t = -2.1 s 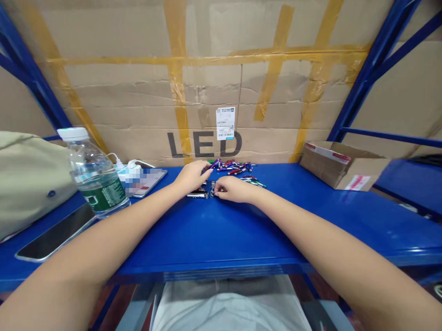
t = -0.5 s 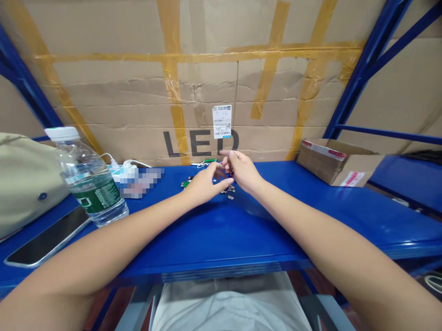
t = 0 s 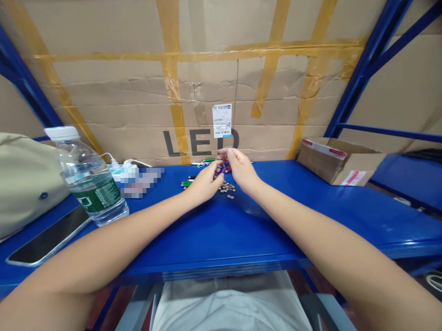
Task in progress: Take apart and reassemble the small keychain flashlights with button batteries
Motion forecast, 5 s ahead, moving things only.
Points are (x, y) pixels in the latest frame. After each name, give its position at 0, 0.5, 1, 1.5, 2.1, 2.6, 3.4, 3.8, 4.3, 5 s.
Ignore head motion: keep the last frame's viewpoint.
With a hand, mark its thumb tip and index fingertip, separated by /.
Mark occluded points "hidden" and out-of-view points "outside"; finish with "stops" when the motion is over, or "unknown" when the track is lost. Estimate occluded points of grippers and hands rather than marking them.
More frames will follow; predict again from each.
purple keychain flashlight: (220, 169) (219, 167) (219, 166) (220, 165) (217, 170) (217, 166) (215, 167) (212, 169) (212, 170) (207, 174)
purple carabiner clip: hidden hidden hidden hidden hidden hidden (221, 165) (221, 165) (221, 164) (243, 176)
left hand: (224, 175)/(227, 164) (221, 170)/(224, 170) (216, 164)/(219, 170) unknown
right hand: (227, 149)/(217, 152) (222, 160)/(226, 174) (219, 170)/(223, 173) (223, 168)/(216, 153) (217, 169)/(207, 162) (217, 167)/(211, 165) (219, 171)/(220, 172) (219, 170)/(221, 170) (221, 168)/(221, 166) (241, 175)/(242, 178)

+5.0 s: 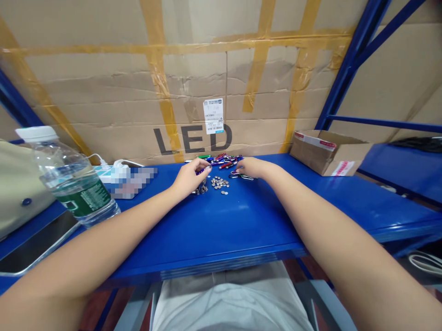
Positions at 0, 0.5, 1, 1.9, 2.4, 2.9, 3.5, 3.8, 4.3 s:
purple keychain flashlight: (200, 171) (204, 171) (205, 173) (204, 169) (205, 170) (208, 172) (209, 170) (210, 173) hidden
left hand: (211, 170)/(210, 166) (213, 173)/(213, 169) (213, 174)/(214, 174) (212, 168)/(211, 168) (212, 169)/(210, 174) (213, 173)/(212, 171) (213, 172)/(209, 172) (214, 173)/(214, 174) (213, 175)/(213, 178)
right hand: (235, 171)/(236, 174) (214, 167)/(217, 174) (215, 171)/(222, 174) (216, 168)/(220, 170) (217, 169)/(220, 171) (220, 171)/(221, 173) (217, 170)/(219, 174) (217, 173)/(218, 174) (228, 173)/(230, 175)

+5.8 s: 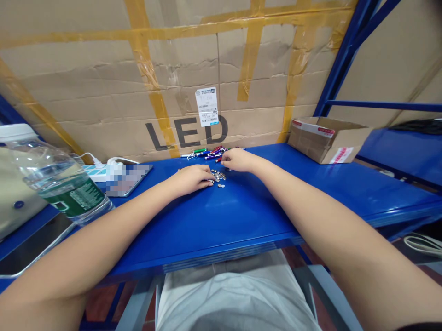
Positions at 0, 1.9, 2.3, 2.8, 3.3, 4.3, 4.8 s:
silver keychain flashlight: hidden hidden (206, 138) (207, 143) (215, 148) (226, 146) (218, 149)
left hand: (212, 183)/(217, 182) (195, 156)/(189, 158) (208, 135)/(203, 141) (208, 144)/(210, 138) (211, 149)/(213, 148) (213, 142)/(213, 142) (209, 141)/(210, 148)
right hand: (223, 163)/(225, 168) (228, 158)/(231, 163) (211, 153)/(210, 136) (218, 151)/(215, 155) (220, 150)/(219, 156) (219, 139)/(222, 143) (213, 147)/(217, 147)

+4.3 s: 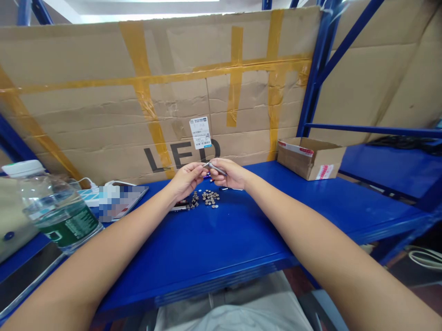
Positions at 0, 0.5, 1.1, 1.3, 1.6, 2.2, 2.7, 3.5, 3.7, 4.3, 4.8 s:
silver keychain flashlight: (217, 169) (211, 171) (212, 169) (213, 171) (233, 153) (214, 173) (206, 174) (207, 173) (211, 176) (210, 185) (215, 186)
silver carabiner clip: (207, 165) (203, 166) (203, 164) (203, 165) (232, 184) (230, 191) stops
left hand: (204, 167)/(205, 166) (202, 165)/(203, 170) (203, 171)/(207, 165) (203, 171)/(206, 167) (230, 188)/(229, 189) (208, 175)/(212, 176) (204, 170)/(197, 181) (204, 167)/(199, 180) (203, 168)/(200, 179) (207, 185)/(205, 188) (213, 192)/(210, 194)
right hand: (210, 163)/(213, 167) (206, 169)/(209, 169) (208, 166)/(212, 170) (211, 176)/(216, 176) (231, 153)/(235, 153) (212, 168)/(220, 175) (204, 172)/(211, 177) (205, 169)/(210, 177) (206, 167)/(209, 177) (208, 188)/(211, 190) (214, 192)/(217, 193)

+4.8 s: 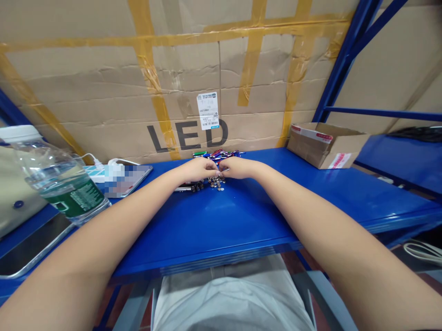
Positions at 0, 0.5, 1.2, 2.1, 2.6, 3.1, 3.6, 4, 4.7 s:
silver keychain flashlight: (220, 169) (224, 170) (206, 171) (183, 196) (190, 192) stops
red keychain flashlight: hidden hidden hidden hidden hidden hidden (222, 155) (207, 153) (208, 155)
left hand: (219, 174)/(216, 177) (215, 171)/(214, 174) (194, 165)/(195, 166) (195, 170)/(199, 170) (196, 177)/(202, 173) (223, 162)/(225, 160) (220, 154)/(218, 153) (205, 157)/(210, 153) (209, 155)/(209, 156)
right hand: (220, 175)/(222, 176) (224, 174)/(219, 177) (210, 170)/(204, 171) (189, 191)/(191, 191) (222, 147)/(222, 151) (234, 154)/(229, 154) (231, 157)/(229, 152) (211, 160)/(209, 159) (216, 156)/(213, 157)

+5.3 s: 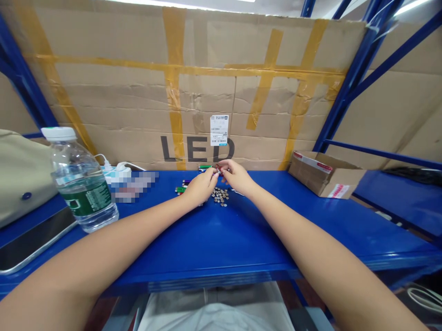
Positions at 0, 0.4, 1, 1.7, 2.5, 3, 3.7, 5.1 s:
right hand: (223, 171)/(217, 165) (220, 177)/(215, 174) (222, 176)/(224, 180) (222, 179)/(214, 172) (222, 179)/(215, 177) (223, 177)/(218, 177) (222, 173)/(214, 170) (221, 179)/(224, 183)

